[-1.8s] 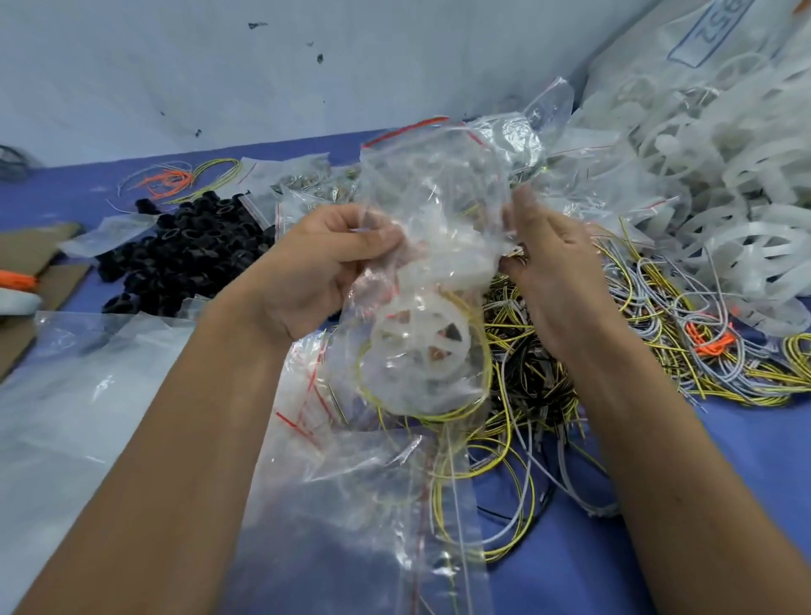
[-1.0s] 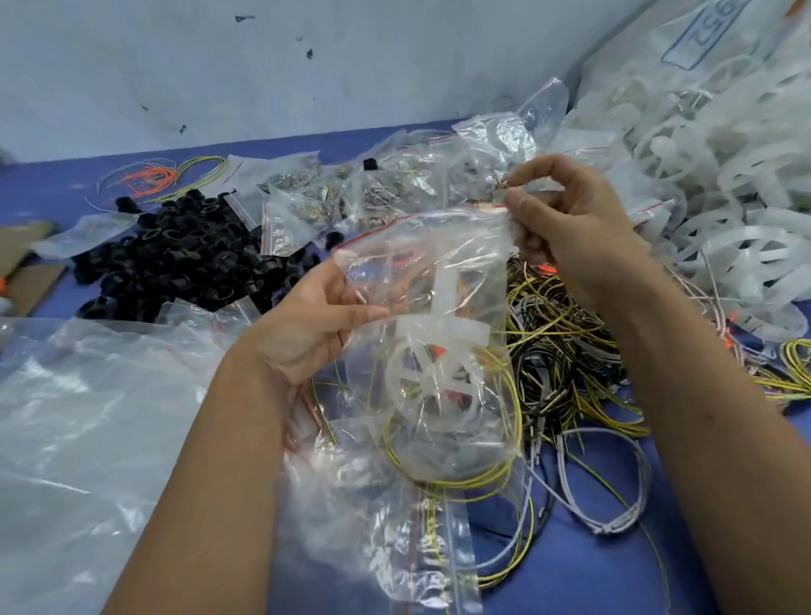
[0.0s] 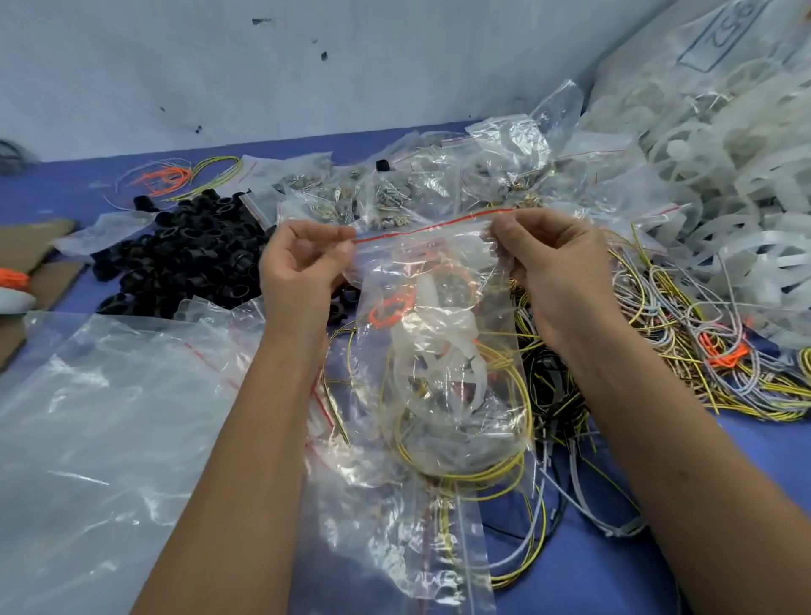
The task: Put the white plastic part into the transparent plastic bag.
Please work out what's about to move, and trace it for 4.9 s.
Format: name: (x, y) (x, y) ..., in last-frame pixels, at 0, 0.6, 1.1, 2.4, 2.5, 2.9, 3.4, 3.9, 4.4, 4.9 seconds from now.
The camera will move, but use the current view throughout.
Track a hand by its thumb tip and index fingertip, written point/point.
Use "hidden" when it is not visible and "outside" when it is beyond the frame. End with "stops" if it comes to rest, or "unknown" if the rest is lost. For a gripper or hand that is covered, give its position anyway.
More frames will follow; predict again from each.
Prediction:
left hand: (351, 252)/(337, 242) (465, 235)/(462, 235) (470, 233)/(463, 238) (438, 246)/(436, 238) (433, 249)/(429, 240) (417, 250)/(414, 244) (414, 252)/(407, 249) (407, 249)/(402, 246) (386, 249)/(377, 250) (368, 239)/(368, 246)

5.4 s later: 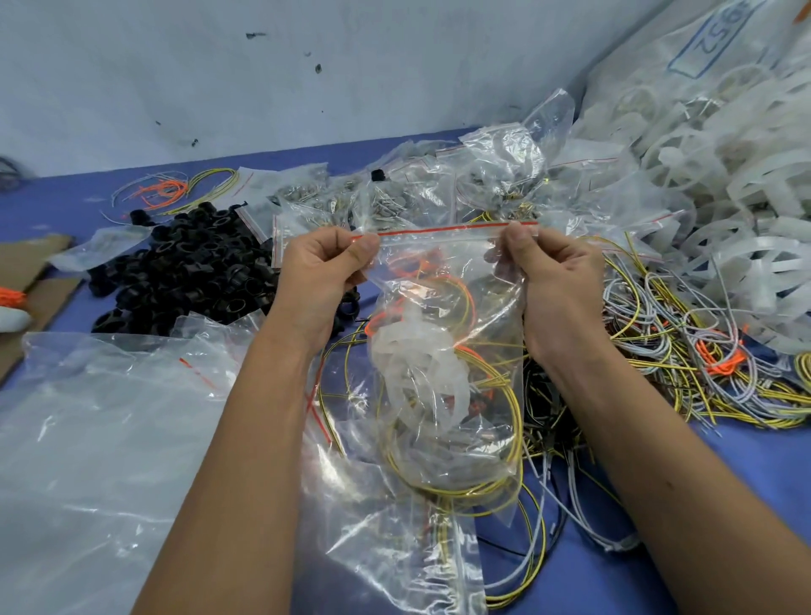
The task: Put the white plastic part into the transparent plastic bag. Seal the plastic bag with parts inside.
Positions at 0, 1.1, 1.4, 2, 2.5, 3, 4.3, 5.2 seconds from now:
clear zip bag filled with white plastic parts and wires: (444, 365) (372, 244) (386, 189) (381, 134) stops
clear zip bag with red strip: hidden (385, 462) (385, 462) (385, 462) (385, 462) (410, 383) (341, 320) (305, 311)
left hand: (374, 240)/(370, 259) (330, 200)/(342, 220) (326, 138)/(337, 184) (349, 163)/(360, 172) (362, 236)/(375, 260) (375, 220)/(395, 269) (383, 286)/(397, 303) (393, 275)/(375, 277)
right hand: (505, 229)/(494, 244) (366, 288)/(405, 212) (383, 194)/(413, 187) (350, 204)/(359, 191) (343, 369)/(381, 378) (388, 308)/(391, 303) (403, 295)/(426, 318) (424, 285)/(431, 274)

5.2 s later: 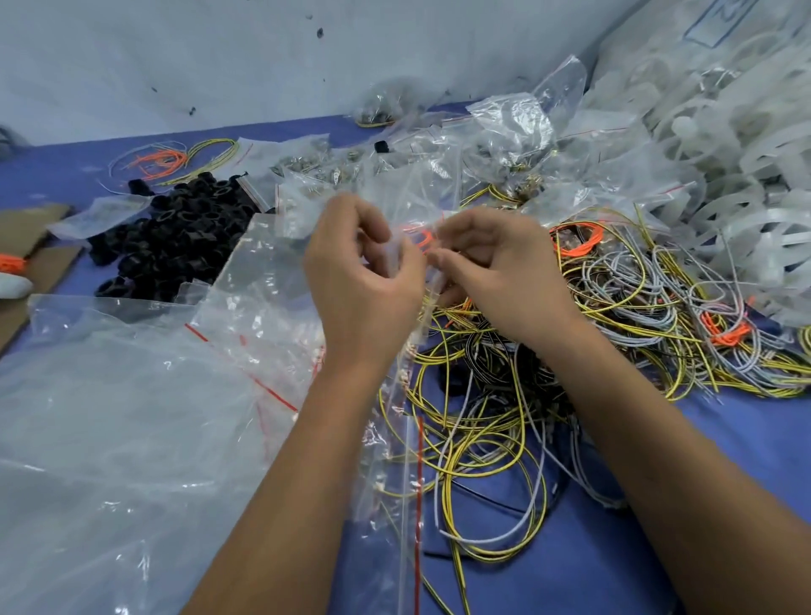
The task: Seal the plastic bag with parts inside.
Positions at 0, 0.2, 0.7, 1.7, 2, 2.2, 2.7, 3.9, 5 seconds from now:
clear zip bag with red strip: (310, 279) (309, 284) (304, 280) (294, 274) (299, 275) (307, 272) (325, 281) (319, 268) (317, 269)
small orange wire coil: (391, 285) (391, 285) (391, 285) (422, 197) (433, 165) (533, 118) (507, 166) hidden (389, 299)
left hand: (401, 242)/(383, 243) (375, 257)/(371, 260) (344, 255)/(341, 263) (285, 260)/(282, 273) (300, 258)/(295, 268) (327, 253)/(321, 261) (385, 257)/(376, 261) (403, 234)/(398, 249) (362, 253)/(363, 265)
right hand: (431, 254)/(438, 243) (504, 204)/(503, 202) (460, 234)/(477, 245) (375, 309)/(381, 300) (434, 180)/(437, 194) (543, 123)/(543, 128) (527, 173)/(520, 176) (415, 252)/(379, 256) (460, 256)/(465, 267)

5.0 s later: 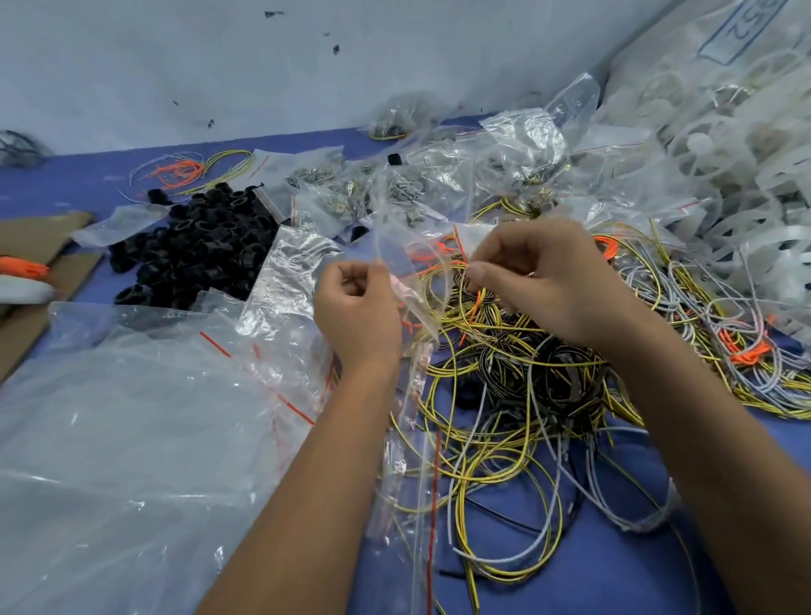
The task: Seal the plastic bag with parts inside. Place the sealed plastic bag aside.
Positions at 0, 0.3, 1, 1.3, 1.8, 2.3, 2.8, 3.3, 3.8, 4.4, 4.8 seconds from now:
clear zip bag with red strip: (329, 279) (323, 281) (325, 272) (325, 273) (324, 271) (328, 275) (327, 275) (338, 274) (334, 277) (340, 293) (322, 286)
small orange wire coil: (403, 311) (380, 294) (379, 294) (378, 294) (379, 293) (389, 300) (397, 307) hidden hidden hidden hidden
small black wire coil: hidden hidden (467, 232) (490, 239) (476, 254) (491, 196) (511, 118) (475, 218) (562, 149) (423, 216) (446, 238)
left hand: (376, 265)/(377, 277) (353, 270)/(351, 279) (348, 271)/(347, 278) (347, 271)/(346, 278) (348, 272)/(348, 277) (356, 266)/(358, 274) (360, 263)/(363, 274) (371, 258)/(373, 271) (363, 261)/(364, 271) (417, 258)/(412, 270) (348, 248)/(349, 262)
right hand: (474, 269)/(479, 281) (496, 288)/(507, 292) (486, 247)/(497, 269) (512, 239)/(518, 263) (519, 236)/(517, 237) (469, 276)/(496, 265) (525, 139)/(527, 145) (498, 208)/(501, 216) (587, 151)/(595, 156) (410, 256)/(417, 226) (455, 243)/(449, 249)

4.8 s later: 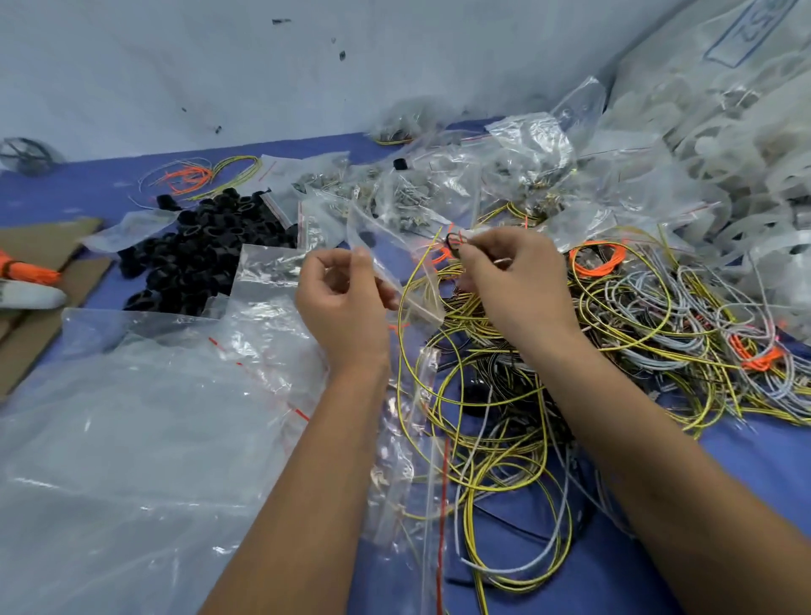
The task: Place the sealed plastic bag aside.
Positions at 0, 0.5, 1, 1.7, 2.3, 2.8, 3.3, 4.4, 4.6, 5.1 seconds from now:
clear zip bag with red strip: (329, 292) (325, 288) (320, 289) (339, 265) (337, 271) (342, 279) (335, 281) (339, 278) (334, 278) (329, 277)
small black wire coil: (454, 243) (447, 249) (468, 193) (442, 279) hidden hidden hidden (311, 303) (315, 300) (317, 284)
yellow wire coil: (506, 300) (506, 300) (506, 300) (506, 300) (506, 300) (506, 300) (477, 290) (479, 310) (476, 305) (471, 298)
left hand: (355, 254)/(357, 268) (370, 249)/(370, 266) (372, 249)/(373, 264) (416, 245)/(420, 256) (432, 255)/(433, 262) (384, 254)/(390, 270) (361, 255)/(372, 272) (467, 287)/(424, 283) (426, 284)/(421, 293) (392, 276)/(398, 284)
right hand: (462, 249)/(456, 254) (420, 275)/(439, 262) (485, 195)/(478, 192) (439, 251)/(429, 264) (406, 292)/(380, 302) (547, 208)/(541, 234) (489, 249)/(495, 241) (489, 270)/(547, 304) (504, 281)/(516, 291) (482, 264)/(490, 269)

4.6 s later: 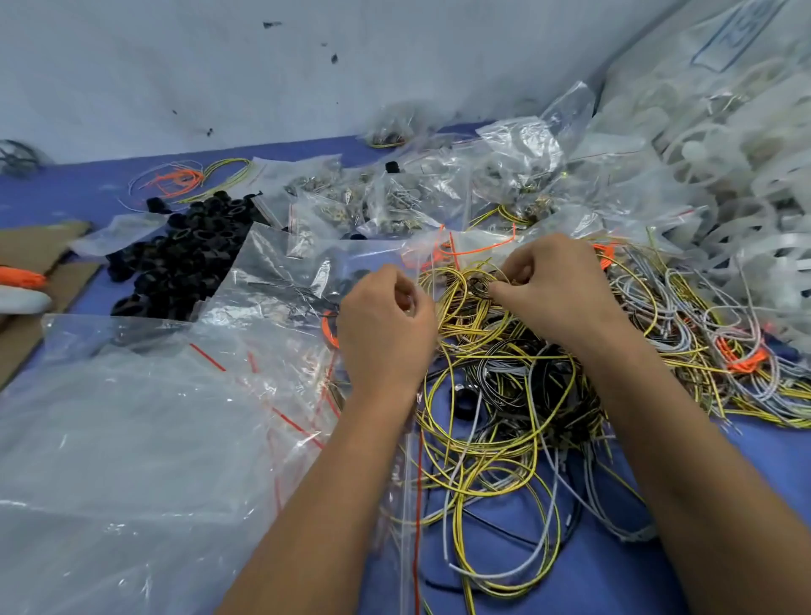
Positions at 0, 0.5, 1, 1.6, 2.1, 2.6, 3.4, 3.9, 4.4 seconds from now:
clear zip bag with red strip: (323, 281) (318, 281) (315, 275) (356, 269) (379, 291) (336, 310) (293, 325) (288, 322) (301, 309)
small orange wire coil: (332, 330) hidden hidden (362, 323) (358, 327) (332, 359) (286, 370) (295, 368) (302, 350)
small black wire coil: (304, 304) (306, 288) (319, 294) (336, 302) (328, 297) (309, 325) (254, 336) (262, 337) (275, 324)
yellow wire coil: (466, 308) (461, 301) (510, 201) (398, 260) (375, 289) (336, 324) (277, 335) (286, 327) (306, 319)
small black plastic cap: hidden hidden hidden hidden (344, 241) (344, 241) hidden hidden (417, 236)
left hand: (416, 287)/(411, 297) (382, 280)/(388, 288) (388, 272)/(389, 284) (445, 271)/(445, 273) (452, 272)/(456, 271) (421, 268)/(419, 266) (391, 264)/(334, 294) (414, 289)/(337, 287) (379, 283)/(372, 288)
right hand: (494, 285)/(506, 294) (472, 268)/(479, 272) (565, 164)/(557, 177) (443, 268)/(432, 267) (496, 217)/(470, 257) (427, 296)/(395, 286) (405, 240)/(391, 237) (389, 254)/(379, 248) (418, 226)/(414, 236)

